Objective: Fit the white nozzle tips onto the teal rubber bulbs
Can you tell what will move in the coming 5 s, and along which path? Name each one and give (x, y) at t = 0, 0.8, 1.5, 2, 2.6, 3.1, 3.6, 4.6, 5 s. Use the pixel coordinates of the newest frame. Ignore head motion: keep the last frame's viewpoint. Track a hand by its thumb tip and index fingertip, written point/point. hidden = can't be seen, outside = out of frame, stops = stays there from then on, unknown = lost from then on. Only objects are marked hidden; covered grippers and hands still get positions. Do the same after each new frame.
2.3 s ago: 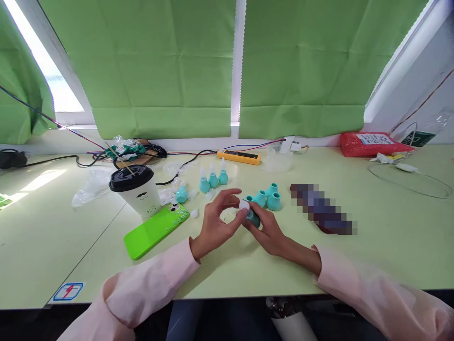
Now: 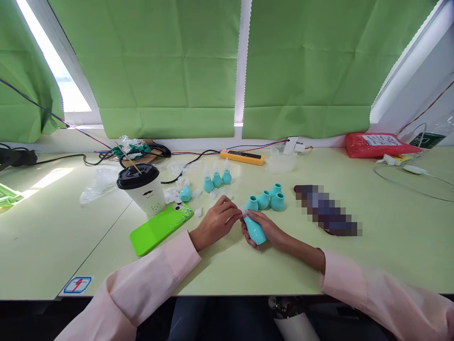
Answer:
teal rubber bulb: (255, 231) (261, 232) (259, 231) (256, 228) (255, 231) (257, 216) (255, 223) (256, 224) hidden
teal rubber bulb: (226, 177) (226, 177) (226, 177) (226, 177) (226, 177) (226, 177) (226, 177) (231, 164) (255, 226)
teal rubber bulb: (217, 180) (217, 180) (217, 180) (217, 180) (217, 180) (217, 180) (217, 180) (222, 173) (238, 237)
white nozzle tip: (243, 213) (244, 218) (242, 214) (242, 223) (246, 221) (237, 182) hidden hidden hidden
white nozzle tip: (227, 165) (227, 165) (227, 165) (227, 165) (227, 165) (227, 165) (227, 165) (237, 190) (244, 206)
left hand: (241, 216)/(243, 216) (239, 221)/(241, 223) (235, 198)/(236, 204) (235, 191)/(234, 194) (255, 211)/(240, 222) (245, 184)/(239, 184) (245, 186)/(245, 175) (234, 156)/(229, 156) (252, 200)/(249, 206)
right hand: (245, 210)/(244, 223) (246, 213)/(248, 227) (247, 212)/(245, 224) (244, 237)/(247, 237) (243, 234)/(251, 238) (255, 219)/(253, 221) (255, 222)/(250, 218) (254, 217)/(254, 207) (254, 233)/(255, 207)

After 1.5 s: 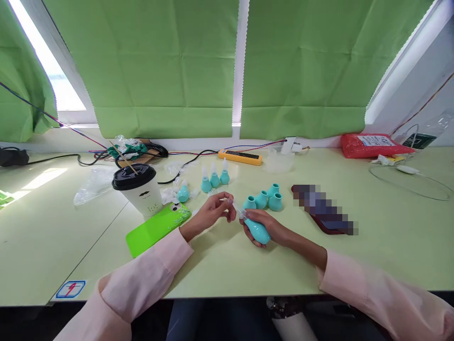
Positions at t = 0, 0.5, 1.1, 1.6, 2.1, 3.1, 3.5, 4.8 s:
teal rubber bulb: (258, 231) (254, 228) (253, 232) (255, 216) (253, 223) (254, 224) hidden hidden
teal rubber bulb: (224, 178) (224, 178) (224, 178) (224, 178) (224, 178) (229, 164) (253, 227) (259, 228)
teal rubber bulb: (215, 181) (215, 181) (215, 181) (215, 181) (215, 181) (220, 173) (236, 239) (216, 227)
white nozzle tip: (240, 214) (240, 224) (244, 221) (235, 182) hidden hidden hidden hidden
white nozzle tip: (225, 165) (225, 165) (225, 165) (225, 165) (225, 165) (235, 190) (242, 207) (244, 218)
left hand: (233, 198)/(234, 204) (233, 191)/(232, 195) (253, 211)/(238, 222) (243, 184)/(237, 184) (243, 186)/(243, 175) (232, 156)/(227, 156) (250, 201)/(247, 206) (227, 187)/(226, 189)
right hand: (245, 212)/(243, 224) (242, 237)/(245, 238) (241, 235)/(249, 238) (253, 219)/(251, 221) (253, 223)/(248, 218) (252, 218)/(252, 207) (252, 234)/(253, 207) (247, 228)/(249, 222)

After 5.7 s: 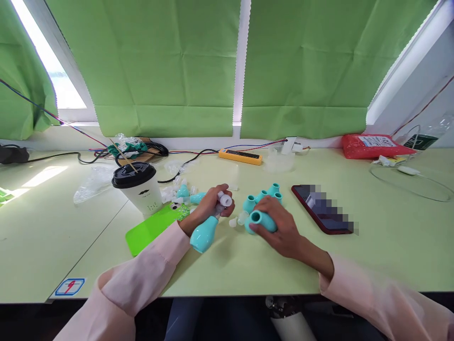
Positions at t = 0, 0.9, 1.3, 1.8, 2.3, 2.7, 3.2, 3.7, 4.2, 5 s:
teal rubber bulb: (204, 235) (210, 236) (220, 246) (219, 249) (217, 251) (215, 252) (218, 247) (208, 242) (206, 234) (223, 237)
white nozzle tip: (225, 200) (236, 208) (244, 214) (248, 209) (249, 208) (248, 206) (248, 207) (252, 199) (247, 197) hidden
left hand: (232, 186)/(225, 205) (244, 215)/(239, 208) (244, 202)/(242, 213) (245, 212)/(244, 214) (241, 214)/(245, 213) (242, 211)/(243, 211) (243, 211)/(243, 207) (231, 198)/(230, 199) (222, 202)/(223, 205) (212, 195)/(223, 194)
right hand: (250, 222)/(254, 217) (267, 212)/(266, 204) (249, 224)/(247, 214) (248, 220)/(252, 207) (248, 219)/(253, 209) (249, 217)/(252, 206) (248, 220)/(251, 206) (253, 205)/(254, 196) (249, 202)/(245, 194) (241, 230)/(240, 210)

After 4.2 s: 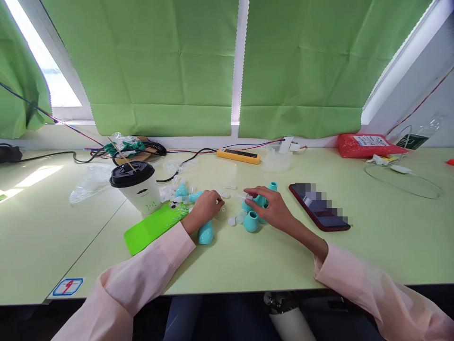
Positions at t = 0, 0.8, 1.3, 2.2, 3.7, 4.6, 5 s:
teal rubber bulb: (205, 233) (223, 235) (230, 246) (255, 227) (251, 219) (256, 225) (248, 227)
white nozzle tip: hidden (214, 210) (213, 224) (237, 210) (240, 203) (240, 208) (231, 215)
left hand: (221, 201)/(222, 204) (212, 193)/(222, 192) (222, 198)/(217, 207) (239, 213)/(236, 213) (236, 208)/(236, 208) (222, 209)/(222, 214) (221, 198)/(227, 199)
right hand: (248, 201)/(244, 193) (240, 228)/(239, 208) (227, 259)/(216, 246) (248, 227)/(254, 216) (241, 220)/(247, 209) (248, 220)/(249, 210) (236, 231)/(237, 219)

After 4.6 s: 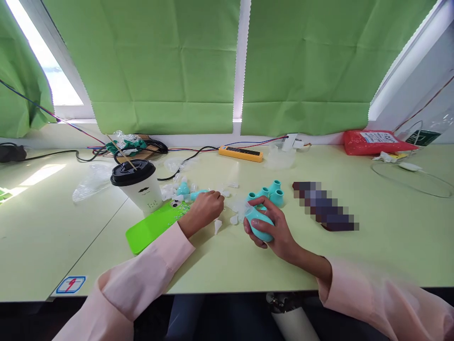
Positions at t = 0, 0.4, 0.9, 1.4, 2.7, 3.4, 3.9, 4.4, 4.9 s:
teal rubber bulb: (260, 224) (252, 227) (248, 233) (257, 236) (284, 211) stops
teal rubber bulb: (199, 194) (199, 194) (199, 194) (199, 194) (202, 195) (255, 217) (259, 227) (280, 192) (294, 188)
white nozzle tip: (243, 207) (234, 213) (232, 220) (232, 197) hidden hidden hidden hidden hidden
white nozzle tip: hidden hidden (213, 193) hidden (214, 193) (235, 210) (235, 230) (230, 201) (231, 198)
left hand: (224, 207)/(224, 213) (223, 196)/(229, 197) (238, 209)/(225, 219) (235, 192)/(229, 206) (199, 199)/(197, 193) (234, 211)/(235, 208) (244, 237)/(234, 237) (241, 210)/(232, 205) (244, 207)/(238, 205)
right hand: (251, 219)/(252, 208) (239, 230)/(240, 218) (235, 232)/(244, 227) (247, 251)/(240, 236) (285, 209)/(278, 203) (244, 224)/(245, 208) (254, 235)/(255, 227) (282, 197)/(275, 185) (293, 189)/(294, 183)

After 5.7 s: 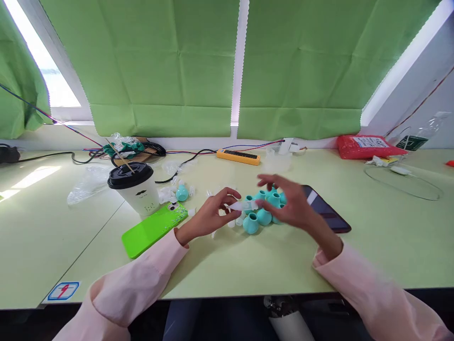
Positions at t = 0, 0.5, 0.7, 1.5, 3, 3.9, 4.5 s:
white nozzle tip: (243, 205) (237, 221) (222, 200) (245, 215) (242, 209) (240, 204) hidden
left hand: (242, 213)/(244, 201) (242, 205)/(232, 228) (229, 190)/(219, 211) (245, 222)/(245, 212) (235, 212)/(237, 214) (220, 203)/(224, 204) (191, 193)/(186, 193)
right hand: (259, 200)/(259, 180) (241, 225)/(246, 230) (245, 217)/(247, 230) (247, 210)/(241, 209) (244, 213)/(237, 200) (241, 208)/(238, 202) (240, 208)/(237, 204)

